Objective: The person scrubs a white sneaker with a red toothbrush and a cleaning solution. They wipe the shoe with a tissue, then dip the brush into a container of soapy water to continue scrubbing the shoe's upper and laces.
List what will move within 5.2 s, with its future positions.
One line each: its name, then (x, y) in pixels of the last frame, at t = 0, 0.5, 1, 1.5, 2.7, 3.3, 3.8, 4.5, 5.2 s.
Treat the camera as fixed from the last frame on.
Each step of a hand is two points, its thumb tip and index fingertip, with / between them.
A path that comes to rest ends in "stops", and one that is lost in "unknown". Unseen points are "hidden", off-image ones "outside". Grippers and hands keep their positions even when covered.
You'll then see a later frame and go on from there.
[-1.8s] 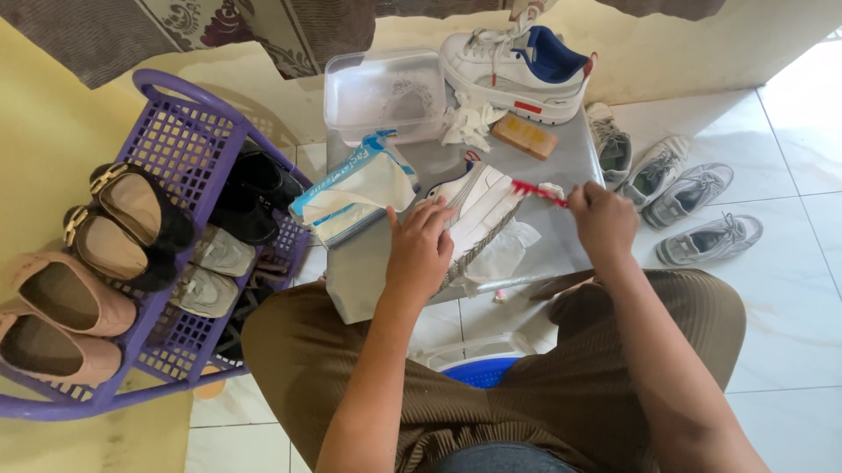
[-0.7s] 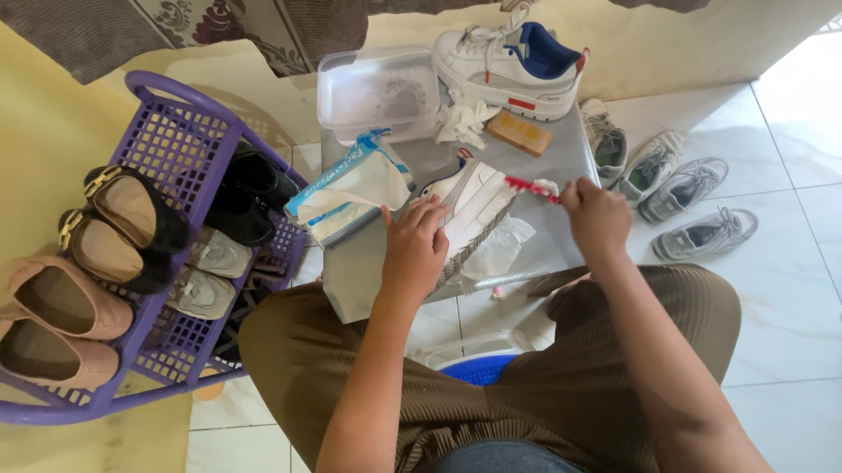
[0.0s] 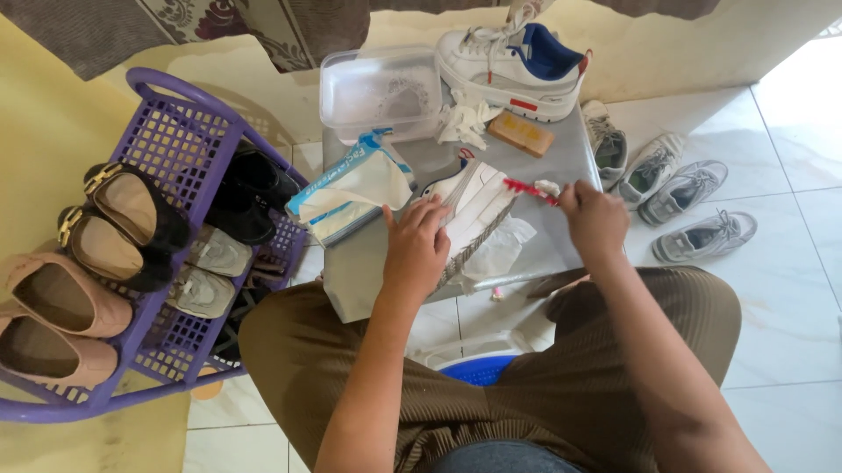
red toothbrush: (543, 194) (526, 213) (545, 196) (533, 210) (535, 198) (544, 192) (530, 208) (533, 207) (538, 205)
right hand: (567, 188)/(577, 203) (544, 202)/(555, 215) (568, 190)/(576, 206) (553, 200)/(562, 214) (561, 192)/(568, 211) (561, 188)/(570, 204) (551, 200)/(561, 215) (553, 199)/(566, 214) (557, 196)/(569, 211)

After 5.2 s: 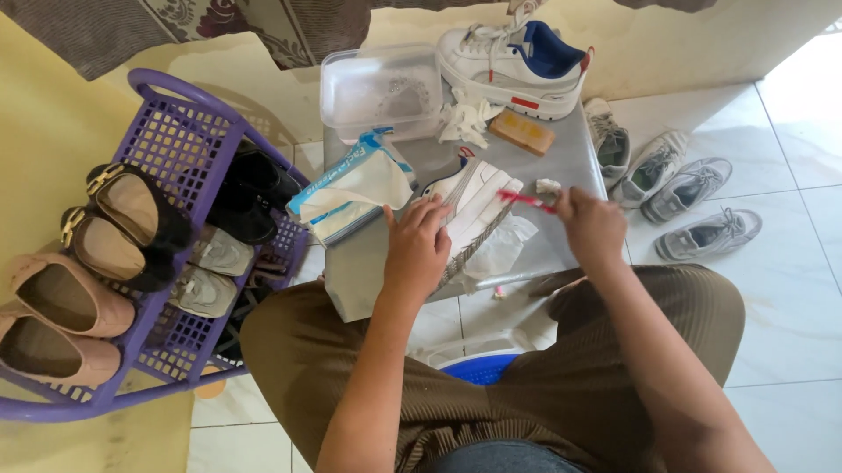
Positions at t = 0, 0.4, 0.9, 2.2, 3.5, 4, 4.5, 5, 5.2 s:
red toothbrush: (539, 204) (553, 193) (539, 198) (531, 212) (527, 217) (543, 219) (537, 231) stops
small crumpled tissue wad: (547, 187) (547, 187) (547, 187) (547, 187) (547, 187) (547, 187) (547, 187) (532, 174) (516, 176)
right hand: (559, 195)/(571, 210) (574, 185)/(588, 202) (559, 189)/(571, 206) (557, 200)/(571, 215) (548, 203)/(563, 221) (555, 202)/(575, 220) (551, 209)/(561, 201) (536, 181)/(531, 172) (522, 179)/(518, 173)

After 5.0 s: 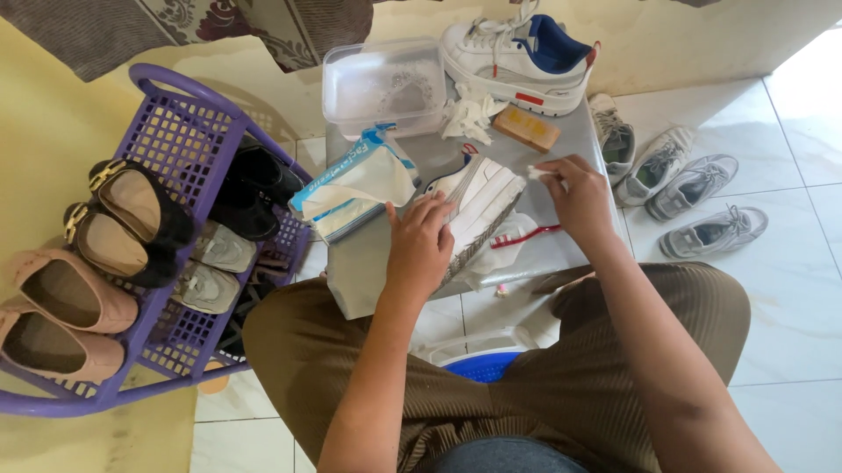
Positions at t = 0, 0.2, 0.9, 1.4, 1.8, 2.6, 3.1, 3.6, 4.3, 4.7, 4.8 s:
white sneaker with blue lining: (474, 210) (473, 212) (475, 211) (473, 213) (473, 211) (474, 213) (473, 210) (475, 217) (479, 215) (480, 176) (478, 178)
red toothbrush: (541, 230) (541, 230) (541, 230) (541, 230) (541, 230) (541, 230) (541, 230) (541, 230) (541, 230) (541, 230) (576, 229)
small crumpled tissue wad: (537, 172) (521, 175) (495, 214) (525, 164) (504, 183) (525, 180) (492, 221) (577, 196) (569, 188) stops
left hand: (452, 227)/(456, 205) (452, 227)/(456, 205) (454, 227)/(458, 206) (453, 227)/(456, 206) (453, 227)/(456, 207) (453, 227)/(455, 206) (453, 228)/(456, 206) (454, 216)/(456, 187) (495, 188)/(466, 166) (472, 183)/(457, 141) (469, 191)/(456, 153)
right hand: (541, 180)/(536, 170) (527, 178)/(523, 171) (495, 228)/(490, 224) (535, 169)/(530, 163) (514, 191)/(506, 189) (534, 187)/(526, 182) (502, 231)/(495, 237) (592, 194)/(589, 187) (582, 213)/(571, 198) (561, 225)/(559, 215) (556, 234)/(558, 226)

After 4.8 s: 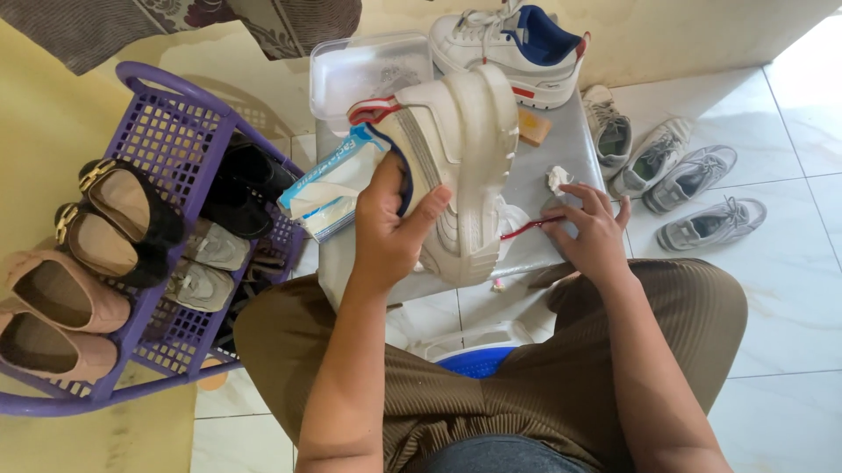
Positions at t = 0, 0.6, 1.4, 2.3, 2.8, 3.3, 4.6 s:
white sneaker with blue lining: (454, 171) (441, 195) (443, 197) (456, 235) stops
red toothbrush: (541, 222) (553, 203) (545, 190) (551, 207) stops
flat damp white tissue: (513, 221) (513, 221) (513, 221) (524, 190) (499, 190) stops
left hand: (444, 185)/(431, 146) (432, 195)/(421, 163) (454, 208)/(433, 188) (476, 185)/(476, 175) (436, 209)/(441, 192) (436, 221)/(445, 191) (432, 250)/(421, 204)
right hand: (545, 226)/(547, 219) (562, 208)/(570, 207) (562, 204)/(571, 203) (509, 233)/(507, 226) (505, 228)/(516, 228) (542, 211)/(548, 203) (538, 205)/(533, 215)

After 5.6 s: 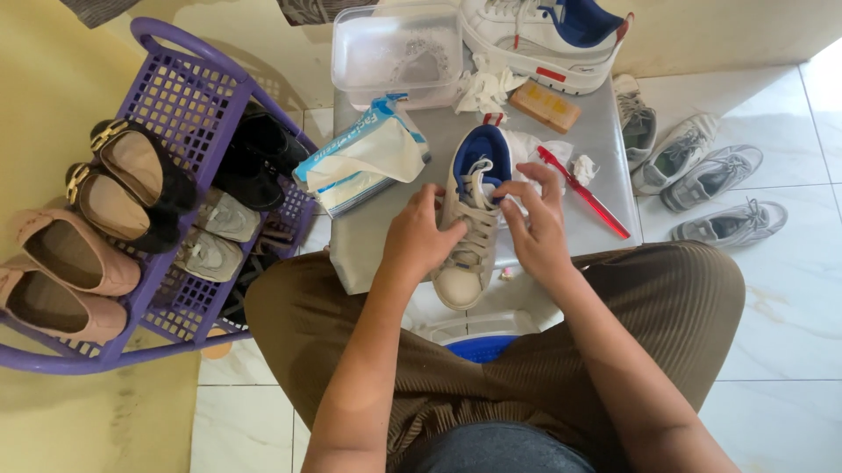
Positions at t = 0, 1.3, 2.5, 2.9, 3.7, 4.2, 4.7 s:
white sneaker with blue lining: (472, 217) (467, 221) (471, 219) (471, 220) (489, 220) (536, 166) (543, 176)
left hand: (462, 224)/(441, 195) (450, 212)/(441, 193) (456, 214)/(443, 191) (461, 184)/(481, 162) (507, 180)/(498, 173) (472, 150)/(467, 147) (515, 215)/(473, 195)
right hand: (506, 198)/(498, 192) (476, 213)/(458, 219) (539, 196)/(527, 183) (518, 220)/(512, 195) (532, 222)/(518, 208) (555, 229)/(576, 177) (580, 215)/(583, 168)

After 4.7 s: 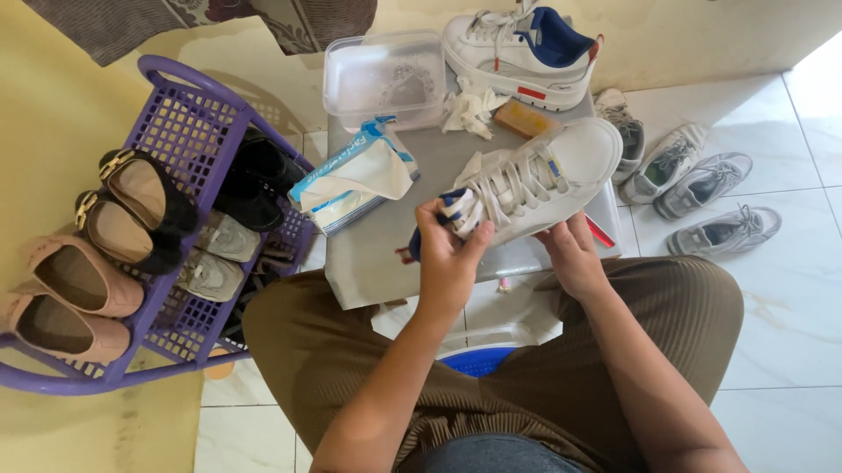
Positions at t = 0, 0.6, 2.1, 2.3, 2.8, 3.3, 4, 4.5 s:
white sneaker with blue lining: (521, 188) (539, 204) (472, 202) (450, 214) (443, 221) stops
red toothbrush: (596, 230) (596, 230) (559, 193) (560, 196) (549, 174) (441, 78) (412, 93) (452, 89)
left hand: (493, 225)/(453, 208) (516, 255)/(451, 187) (447, 235)/(393, 203) (432, 226)/(386, 203) (433, 229)/(398, 200) (423, 232)/(401, 206) (438, 233)/(406, 206) (442, 240)/(430, 202)
right hand: (561, 224)/(563, 179) (566, 239)/(560, 178) (558, 202)/(579, 185) (565, 213)/(576, 201) (571, 195)/(569, 187) (461, 86)/(455, 77) (429, 86)/(427, 94) (473, 105)/(470, 93)

